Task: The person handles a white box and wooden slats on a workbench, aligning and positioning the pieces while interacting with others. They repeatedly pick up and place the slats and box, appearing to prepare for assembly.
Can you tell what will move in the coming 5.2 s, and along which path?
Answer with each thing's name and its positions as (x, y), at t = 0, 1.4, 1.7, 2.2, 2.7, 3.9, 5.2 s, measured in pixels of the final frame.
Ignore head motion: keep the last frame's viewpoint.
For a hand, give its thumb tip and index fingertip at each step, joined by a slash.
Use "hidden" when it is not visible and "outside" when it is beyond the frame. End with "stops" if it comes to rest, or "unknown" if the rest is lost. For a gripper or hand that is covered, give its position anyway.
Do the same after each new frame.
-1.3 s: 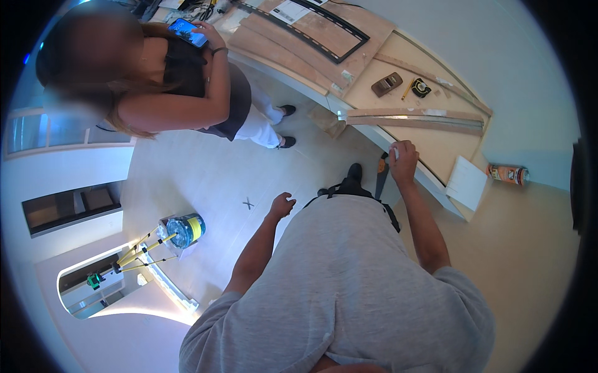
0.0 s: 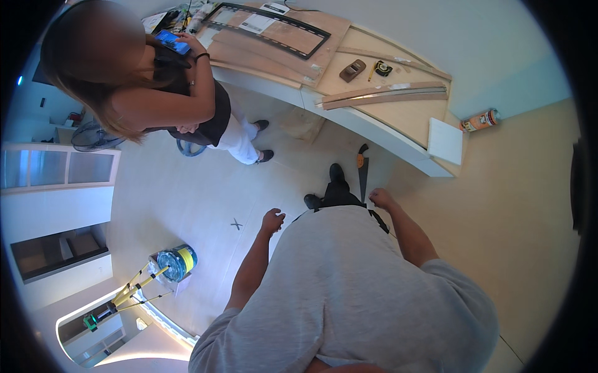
left hand: (284, 215)/(280, 211) (284, 222)/(279, 219) (285, 224)/(280, 221) (280, 230)/(276, 226) (287, 202)/(284, 199) (284, 217)/(280, 214) (287, 194)/(283, 191)
right hand: (368, 198)/(370, 198) (311, 103)/(307, 85) (303, 100)/(299, 83) (364, 173)/(363, 172) (391, 141)/(405, 125) (386, 149)/(405, 127) (382, 152)/(398, 129)

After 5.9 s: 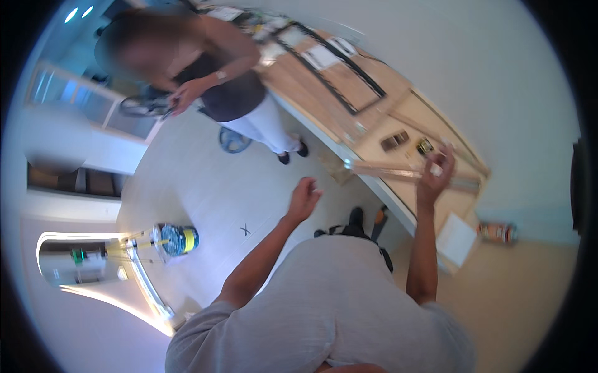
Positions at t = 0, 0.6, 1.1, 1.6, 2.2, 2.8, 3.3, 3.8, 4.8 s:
small white piece: (436, 170) hidden hidden hidden (403, 215) hidden hidden hidden hidden
left hand: (320, 192)/(314, 182) (378, 100)/(376, 106) (399, 67)/(395, 79) (337, 179)/(339, 175) (266, 246)/(263, 252) (275, 243)/(269, 245) (276, 243)/(270, 239) (273, 240)/(268, 233) (289, 234)/(283, 229)
right hand: (431, 156)/(444, 145) (508, 217)/(508, 204) (539, 205)/(535, 197) (436, 212)/(434, 208) (399, 219)/(407, 211) (401, 215)/(416, 204) (404, 211)/(411, 208) (404, 212)/(411, 208) (432, 154)/(441, 147)

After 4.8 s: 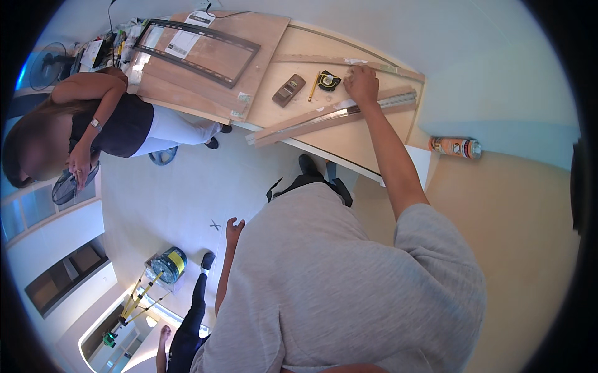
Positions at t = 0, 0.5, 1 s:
left hand: (242, 220)/(236, 218) (243, 213)/(237, 211) (252, 212)/(249, 214)
right hand: (345, 81)/(353, 70) (352, 85)/(352, 78) (339, 83)/(340, 75)

